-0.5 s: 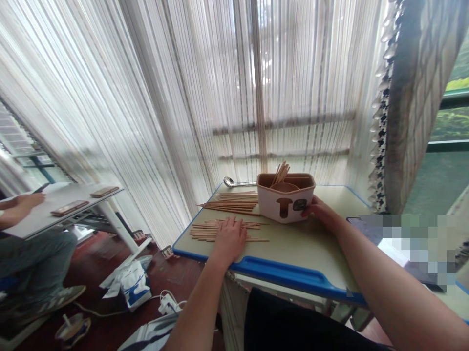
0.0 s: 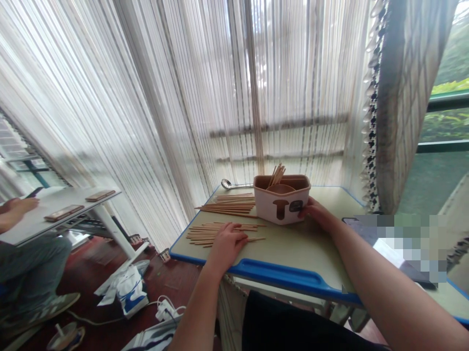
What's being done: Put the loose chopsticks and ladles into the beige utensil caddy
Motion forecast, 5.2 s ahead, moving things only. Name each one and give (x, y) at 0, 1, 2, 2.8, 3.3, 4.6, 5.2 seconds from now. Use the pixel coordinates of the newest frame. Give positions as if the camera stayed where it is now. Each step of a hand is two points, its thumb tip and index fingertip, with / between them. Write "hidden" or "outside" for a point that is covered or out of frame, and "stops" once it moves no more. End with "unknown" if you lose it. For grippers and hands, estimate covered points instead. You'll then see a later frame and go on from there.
wooden chopstick: (242, 230) (251, 163) (274, 168) (275, 172) (275, 171) hidden hidden
left hand: (246, 238)/(249, 237) (246, 153)/(245, 149) (276, 168)/(277, 168) (275, 172)/(280, 163) (278, 170)/(280, 165) (257, 234)/(258, 226) (251, 246)/(252, 245)

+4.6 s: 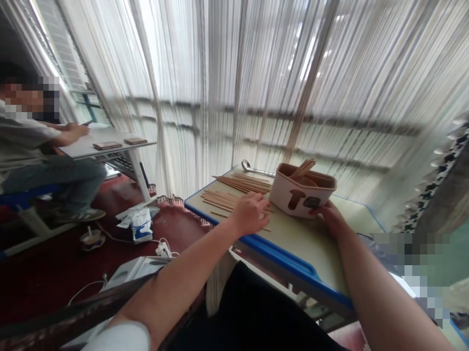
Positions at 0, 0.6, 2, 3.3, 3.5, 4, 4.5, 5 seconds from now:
wooden chopstick: (264, 229) (255, 222) (255, 221) (284, 161) (289, 138) (283, 148) (281, 153) (293, 168)
left hand: (267, 214)/(270, 207) (256, 223)/(257, 223) (247, 218)/(252, 219) (279, 165)/(279, 164) (285, 145)/(285, 146) (279, 155)/(280, 154) (280, 157)/(280, 157) (287, 169)/(287, 171)

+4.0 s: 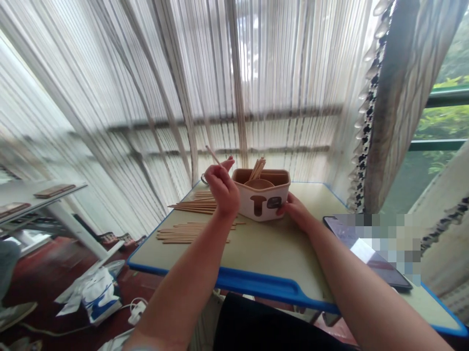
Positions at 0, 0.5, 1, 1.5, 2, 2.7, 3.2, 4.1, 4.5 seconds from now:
wooden chopstick: (219, 164) (223, 168) (247, 177) (254, 175) (255, 173) hidden hidden hidden hidden
left hand: (222, 171)/(224, 168) (226, 170)/(227, 170) (243, 178)/(244, 179) (258, 182)/(253, 180) (257, 181)/(257, 177) (238, 178)/(237, 175) (232, 222)/(232, 223) (235, 227)/(234, 222) (234, 226)/(241, 226)

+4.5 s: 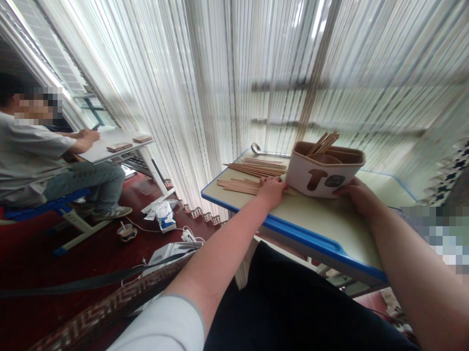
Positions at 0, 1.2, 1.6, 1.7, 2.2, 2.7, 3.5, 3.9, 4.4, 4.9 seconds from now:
wooden chopstick: hidden hidden hidden (279, 189) (279, 185) (284, 137) (290, 102) (304, 135) (317, 143) (319, 141)
left hand: (283, 189)/(287, 191) (280, 185)/(271, 183) (279, 186)/(272, 185) (277, 187)/(271, 185) (276, 182)/(277, 183) (286, 144)/(288, 144) (290, 107)/(292, 109) (304, 133)/(302, 134) (311, 149)/(312, 151) (320, 145)/(317, 153)

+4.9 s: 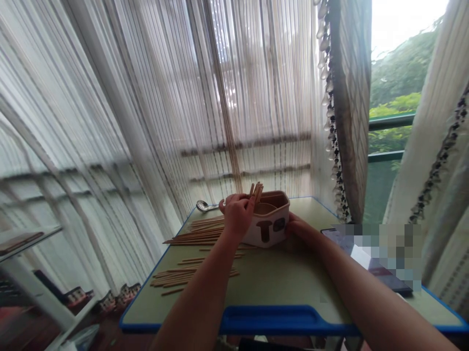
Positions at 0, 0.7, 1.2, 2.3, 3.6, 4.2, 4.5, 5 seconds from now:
wooden chopstick: hidden hidden (239, 249) (244, 249) (221, 200) (220, 191) (240, 199) (248, 198)
left hand: (253, 197)/(254, 204) (232, 221)/(231, 210) (240, 252)/(242, 248) (242, 249)/(245, 249) (217, 200)/(218, 197) (215, 191)/(214, 192) (236, 197)/(235, 195) (248, 204)/(249, 202)

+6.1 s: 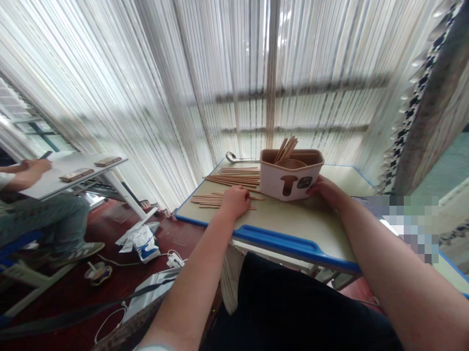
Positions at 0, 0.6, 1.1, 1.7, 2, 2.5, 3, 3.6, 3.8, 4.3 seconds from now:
wooden chopstick: (251, 199) (250, 200) (249, 197) (246, 183) (249, 180) (254, 156) (270, 148) (280, 152) stops
left hand: (248, 198)/(249, 197) (248, 194)/(249, 195) (248, 194)/(250, 194) (247, 182)/(248, 181) (252, 183)/(255, 180) (258, 161)/(260, 155) (269, 135)/(269, 134) (276, 159)/(276, 155) (282, 161)/(281, 158) (286, 162)/(282, 158)
right hand: (309, 191)/(301, 178) (312, 193)/(304, 181) (307, 193)/(298, 180) (316, 193)/(303, 180) stops

